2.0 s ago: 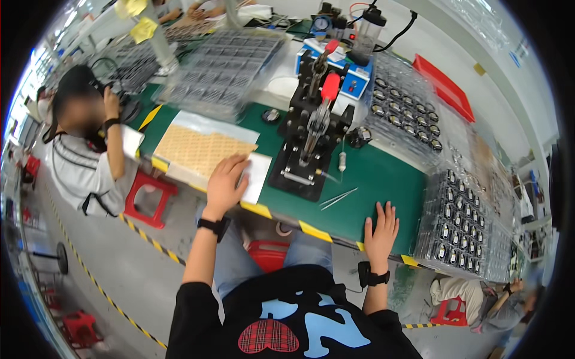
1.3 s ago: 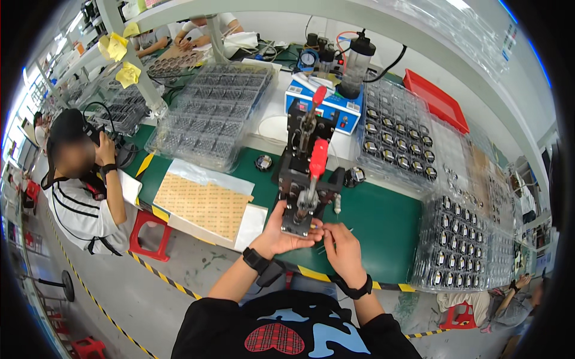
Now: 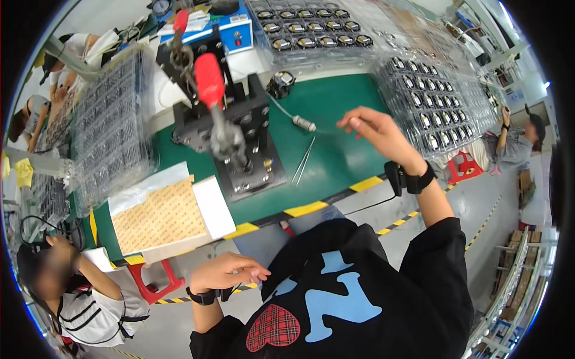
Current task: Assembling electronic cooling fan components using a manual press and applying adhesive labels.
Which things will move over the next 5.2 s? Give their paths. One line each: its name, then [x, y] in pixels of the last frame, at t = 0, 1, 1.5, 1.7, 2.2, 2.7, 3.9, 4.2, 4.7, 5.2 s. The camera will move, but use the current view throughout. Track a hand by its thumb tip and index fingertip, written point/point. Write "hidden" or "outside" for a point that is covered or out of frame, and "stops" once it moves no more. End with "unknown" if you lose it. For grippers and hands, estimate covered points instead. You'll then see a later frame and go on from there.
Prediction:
clear air tube with inline filter: [304, 123] [304, 123] [304, 123] [304, 123] [304, 123] [296, 134] [273, 88] [272, 88] [267, 80] [261, 67]
left hand: [255, 273]/[265, 273] [223, 249]/[217, 249] [233, 297]/[228, 297] [223, 291]/[222, 292] [165, 333]/[165, 312] [176, 83]/[171, 71] [157, 14]/[160, 42] [155, 19]/[162, 42] [155, 17]/[163, 40] [153, 15]/[165, 32]
right hand: [353, 126]/[344, 129] [354, 164]/[347, 159] [381, 215]/[376, 208] [387, 241]/[383, 234] [375, 158]/[368, 151] [308, 146]/[303, 147] [258, 94]/[250, 98] [255, 96]/[248, 100] [248, 95]/[251, 102] [248, 83]/[249, 93]

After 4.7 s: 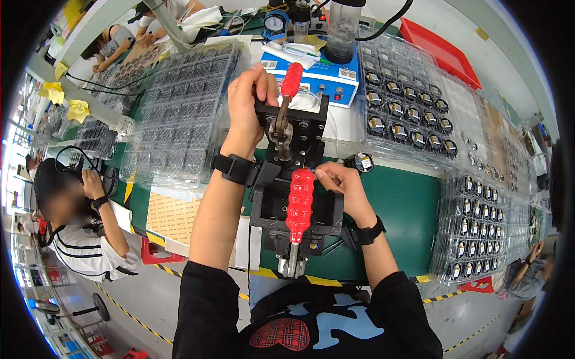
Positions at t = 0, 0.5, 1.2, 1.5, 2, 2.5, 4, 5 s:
black toggle press with white pressing block: [296, 218] [296, 218] [282, 288] outside hidden hidden hidden hidden
clear air tube with inline filter: [340, 161] [339, 149] [339, 161] [339, 166] [339, 173] stops
left hand: [257, 64]/[259, 95] [256, 61]/[264, 88] [190, 251]/[201, 239] [201, 253]/[210, 248] [217, 250]/[223, 248] [224, 257]/[229, 252] [232, 256]/[236, 253] [235, 258]/[237, 254]
right hand: [318, 173]/[317, 179] [322, 168]/[319, 174] [352, 211]/[337, 253] unknown

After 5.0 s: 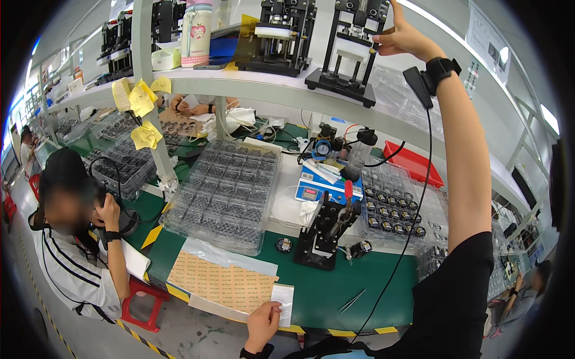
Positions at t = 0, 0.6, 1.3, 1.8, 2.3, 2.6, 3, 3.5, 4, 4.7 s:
black toggle press with white pressing block: [352, 47] [352, 45] [333, 45] hidden hidden hidden hidden hidden hidden hidden
black toggle press with metal pressing plate: [327, 230] [327, 230] [327, 230] [327, 230] [327, 230] [327, 223] [338, 244] [343, 244] stops
metal tweezers: [352, 301] [352, 301] [352, 301] [352, 301] [352, 301] [352, 301] [352, 301] [352, 301] [350, 299] [361, 314]
round black fan component: [284, 244] [284, 244] [284, 244] [284, 244] [284, 244] [284, 244] [284, 244] [286, 241] [293, 273] [342, 300]
left hand: [276, 309]/[279, 306] [278, 308]/[280, 306] [277, 308]/[279, 305] [276, 309]/[278, 307] [313, 242]/[321, 245] [313, 232]/[323, 239] [317, 255]/[332, 257] [287, 248]/[279, 234] [305, 281]/[292, 264] [341, 308]/[338, 290]
right hand: [373, 38]/[387, 1] [371, 33]/[368, 16] [357, 31]/[361, 23] [417, 48]/[410, 43] [392, 314]/[384, 303] [386, 320]/[378, 312] [375, 313]/[371, 305] [370, 313]/[367, 304] [361, 297]/[360, 290] [361, 309]/[361, 297]

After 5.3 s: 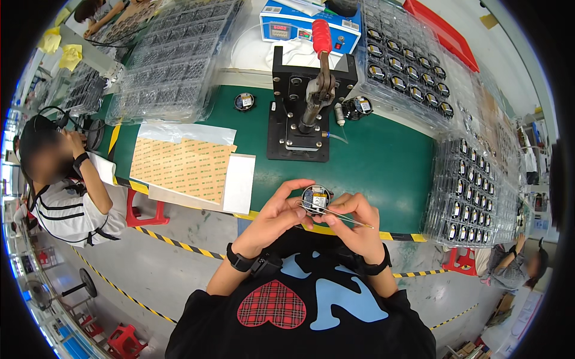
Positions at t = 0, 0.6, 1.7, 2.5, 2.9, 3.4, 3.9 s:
metal tweezers: [337, 215] [349, 197] [357, 199] [350, 217] [344, 210] [364, 195] [357, 193]
round black fan component: [315, 199] [319, 202] [311, 215] [312, 222] [311, 219] [282, 142] hidden
left hand: [303, 209]/[311, 181] [307, 210]/[315, 184] [304, 211]/[317, 196] [310, 224]/[325, 200] [309, 220]/[322, 197] [291, 152]/[281, 129] [303, 155]/[289, 133]
right hand: [325, 217]/[334, 212] [344, 188]/[354, 199] [351, 203]/[357, 196] [336, 221]/[338, 213] [329, 215]/[332, 207] [355, 199]/[361, 188] [352, 197]/[356, 187]

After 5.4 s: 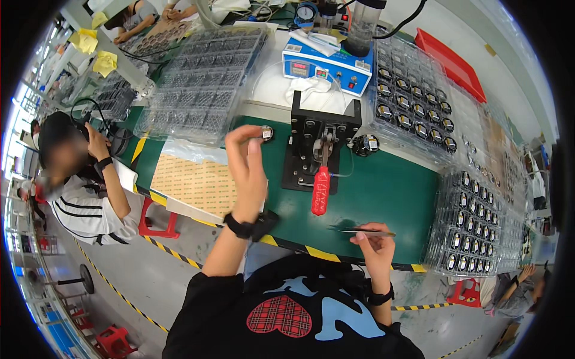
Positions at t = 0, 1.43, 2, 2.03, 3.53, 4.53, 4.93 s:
metal tweezers: [367, 232] [348, 228] [349, 225] [349, 225] [351, 224] [346, 237] [345, 234]
round black fan component: [266, 134] [323, 220] [326, 221] [326, 221] [328, 220] [318, 241] [318, 241]
left hand: [262, 141]/[254, 124] [313, 229]/[320, 202] [315, 230]/[326, 206] [316, 229]/[326, 205] [320, 228]/[328, 204] [318, 244]/[330, 229] [318, 243]/[331, 229]
right hand: [358, 233]/[364, 227] [347, 224]/[355, 229] [350, 220]/[355, 226] [350, 220]/[355, 226] [350, 218]/[356, 223] [339, 241]/[339, 233] [338, 237]/[338, 232]

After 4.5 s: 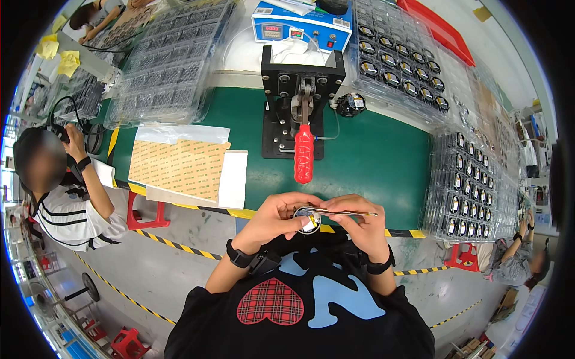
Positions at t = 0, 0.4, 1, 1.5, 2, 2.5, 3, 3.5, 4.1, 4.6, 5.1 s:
metal tweezers: [340, 213] [338, 209] [346, 178] hidden hidden hidden hidden hidden [335, 194] stops
round black fan component: [307, 220] [308, 219] [284, 194] [267, 187] [260, 183] [259, 183] [258, 184] stops
left hand: [308, 222]/[320, 204] [308, 221]/[321, 204] [284, 200]/[290, 178] [274, 204]/[265, 171] [269, 198]/[257, 170] [268, 198]/[257, 170] stops
right hand: [332, 217]/[331, 208] [330, 213]/[329, 206] [344, 181]/[351, 184] [288, 186]/[286, 174] [267, 172]/[266, 164] stops

